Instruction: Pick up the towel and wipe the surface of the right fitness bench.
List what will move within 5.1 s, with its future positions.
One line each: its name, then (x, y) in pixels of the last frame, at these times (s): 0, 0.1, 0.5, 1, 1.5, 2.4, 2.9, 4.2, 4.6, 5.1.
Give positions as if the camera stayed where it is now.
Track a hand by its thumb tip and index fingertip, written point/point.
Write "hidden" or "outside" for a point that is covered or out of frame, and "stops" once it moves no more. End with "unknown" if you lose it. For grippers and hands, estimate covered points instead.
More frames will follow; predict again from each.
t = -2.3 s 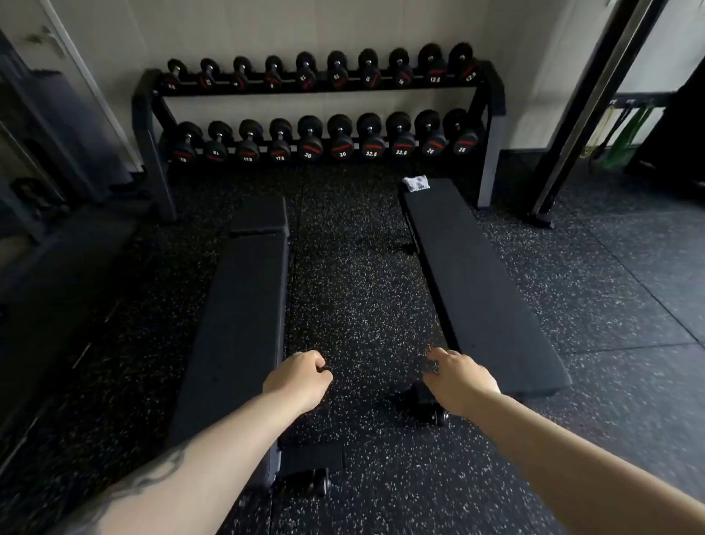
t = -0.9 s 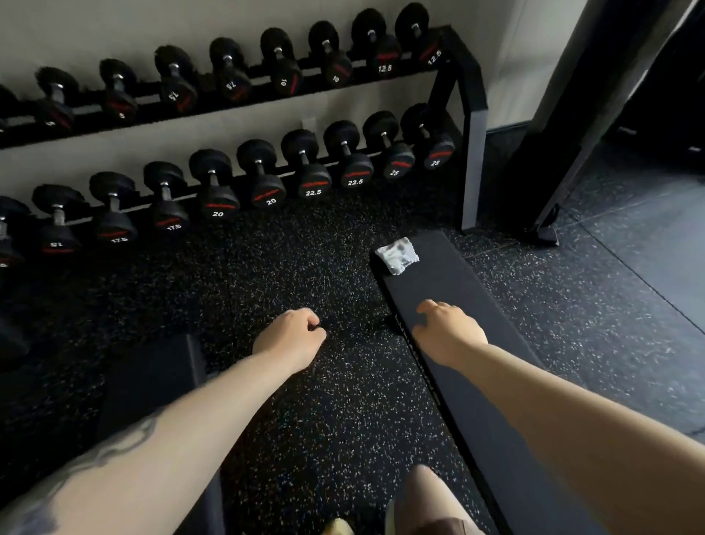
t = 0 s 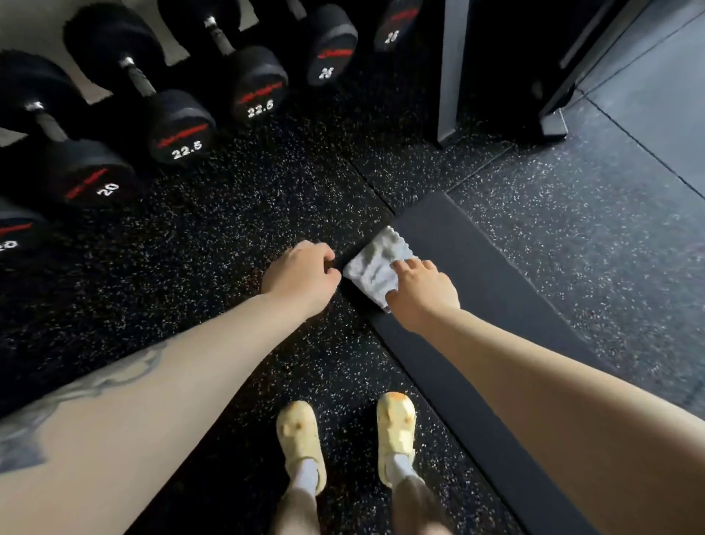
small light grey towel: (378, 265) (379, 265) (389, 272) (451, 271) (448, 274) (397, 260) (359, 256) (426, 208) (414, 280) (424, 291)
left hand: (332, 261)/(331, 250) (334, 276)/(334, 266) (345, 266)/(343, 244) (380, 274)/(369, 247) (374, 269)/(367, 243) (365, 268)/(359, 244) (355, 273)/(341, 247) (358, 276)/(362, 252) (353, 276)/(360, 252) (362, 273)/(363, 246)
right hand: (391, 287)/(394, 261) (379, 292)/(388, 262) (368, 292)/(373, 267) (424, 272)/(451, 253) (439, 286)/(448, 259) (393, 278)/(388, 250) (354, 271)/(352, 246) (411, 225)/(418, 200) (404, 305)/(395, 279) (410, 317)/(408, 289)

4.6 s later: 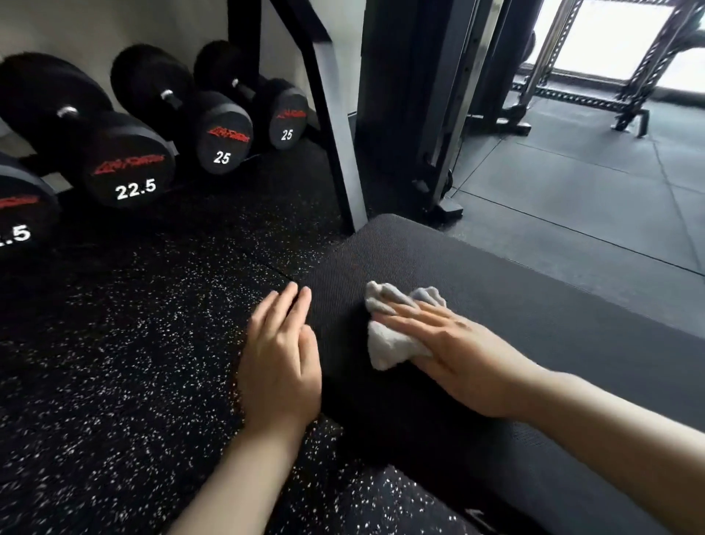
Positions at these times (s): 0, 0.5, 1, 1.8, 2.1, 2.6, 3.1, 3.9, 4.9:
small light grey towel: (400, 320) (428, 335) (417, 286) (479, 303) (444, 374) (494, 431) (595, 427) (669, 393) (595, 434)
left hand: (300, 322)/(303, 288) (315, 315)/(305, 276) (342, 296)/(329, 260) (360, 313)/(350, 273) (368, 324)/(368, 285) (428, 356)/(434, 308) (512, 357)/(520, 318) (511, 359)/(512, 318) (455, 339)/(462, 304)
right hand: (406, 348)/(376, 304) (427, 365)/(404, 310) (420, 300)/(403, 258) (478, 319)/(460, 277) (443, 408)/(417, 347) (486, 481)/(470, 396) (576, 455)/(566, 384) (659, 407)/(652, 349) (594, 454)/(566, 380)

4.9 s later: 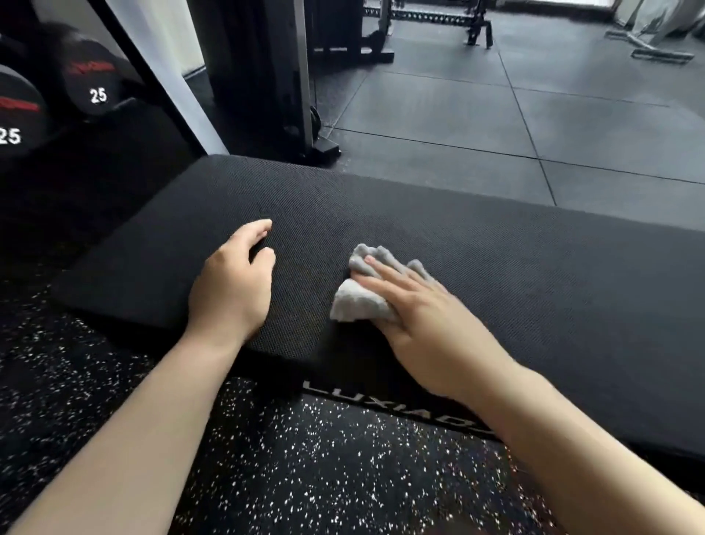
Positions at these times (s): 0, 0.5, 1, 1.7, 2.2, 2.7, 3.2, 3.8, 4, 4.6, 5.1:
small light grey towel: (376, 285) (448, 314) (472, 313) (533, 275) (463, 257) (345, 254) (311, 230) (375, 306) (480, 258) (291, 184) (330, 282)
left hand: (265, 248)/(271, 216) (268, 249)/(272, 219) (382, 279)/(380, 238) (394, 299)/(389, 246) (351, 269)/(340, 224) (291, 268)/(276, 224) (277, 268)/(263, 228) (275, 273)/(265, 232) (297, 272)/(284, 230) (233, 255)/(210, 220) (237, 260)/(217, 222)
right hand: (373, 299)/(351, 250) (440, 342)/(420, 281) (457, 340)/(442, 279) (529, 294)/(526, 244) (462, 270)/(446, 223) (340, 275)/(314, 229) (305, 251)/(295, 209) (367, 334)/(350, 278) (472, 273)/(466, 228) (294, 199)/(275, 181) (341, 310)/(298, 271)

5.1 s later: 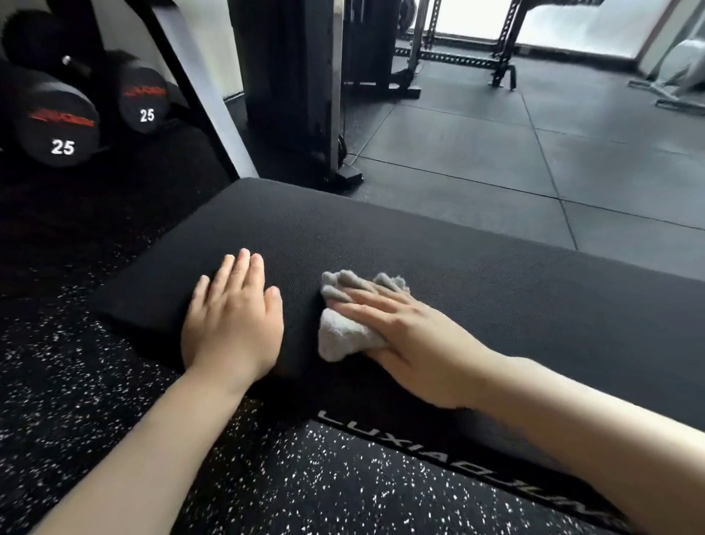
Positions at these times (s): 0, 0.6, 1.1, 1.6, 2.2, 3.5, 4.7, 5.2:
small light grey towel: (357, 311) (536, 358) (598, 346) outside (655, 375) outside outside outside
left hand: (268, 282)/(251, 243) (453, 339)/(443, 286) (460, 348)/(444, 295) (554, 355)/(514, 301) (556, 350)/(515, 301) (669, 365)/(645, 309) (638, 358)/(636, 316) (637, 357)/(634, 315)
right hand: (365, 340)/(327, 298) (542, 392)/(519, 329) (578, 357)/(595, 311) outside/(671, 390) (660, 407)/(636, 348) outside (704, 417)/(696, 352) outside

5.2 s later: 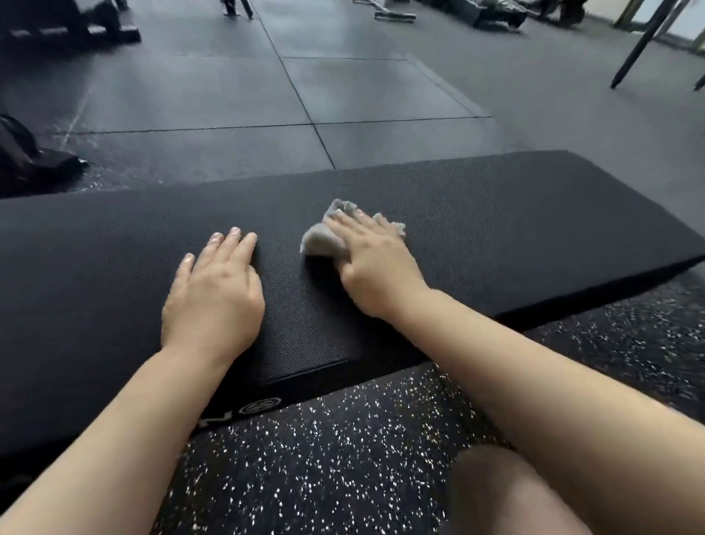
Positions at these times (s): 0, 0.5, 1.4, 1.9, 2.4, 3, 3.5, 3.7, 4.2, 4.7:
small light grey towel: (344, 229) (351, 189) (445, 211) (475, 220) (356, 221) (581, 225) (470, 247) (442, 193) (482, 175) (507, 181)
left hand: (246, 263)/(246, 225) (318, 250)/(288, 216) (315, 252)/(289, 220) (329, 258)/(313, 220) (307, 245)/(275, 210) (301, 257)/(278, 229) (396, 257)/(368, 221) (409, 249)/(378, 213) (422, 227)/(391, 196) (421, 222)/(394, 191)
right hand: (341, 247)/(328, 204) (350, 205)/(334, 172) (440, 225)/(428, 192) (465, 234)/(459, 199) (350, 235)/(331, 210) (579, 245)/(541, 226) (472, 263)/(453, 222) (431, 204)/(430, 173) (475, 183)/(471, 163) (501, 191)/(495, 164)

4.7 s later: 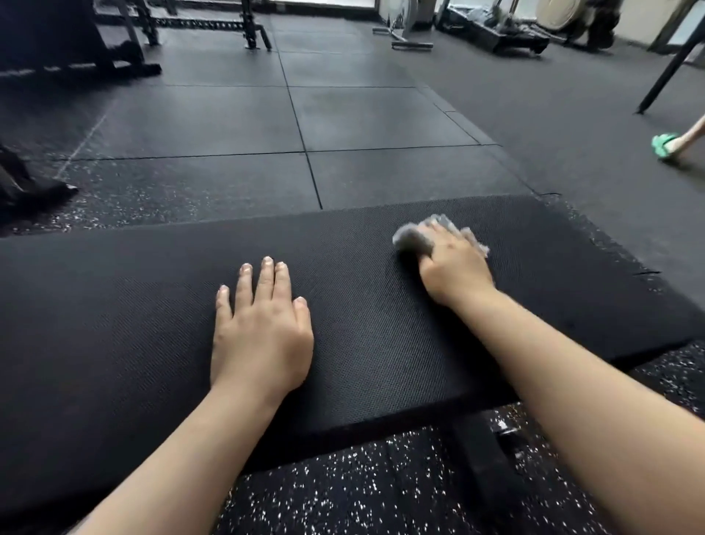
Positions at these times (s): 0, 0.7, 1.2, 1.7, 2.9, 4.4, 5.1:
small light grey towel: (435, 236) (419, 231) (486, 271) (585, 274) (592, 260) (535, 338) (530, 328)
left hand: (294, 292)/(274, 252) (292, 293)/(274, 256) (388, 324)/(367, 275) (413, 305)/(396, 264) (402, 307)/(392, 273) (476, 329)/(468, 281) (477, 318)/(465, 271)
right hand: (425, 248)/(425, 216) (403, 249)/(409, 213) (474, 284)/(485, 245) (575, 283)/(584, 253) (596, 268)/(584, 243) (525, 359)/(520, 310) (523, 340)/(512, 289)

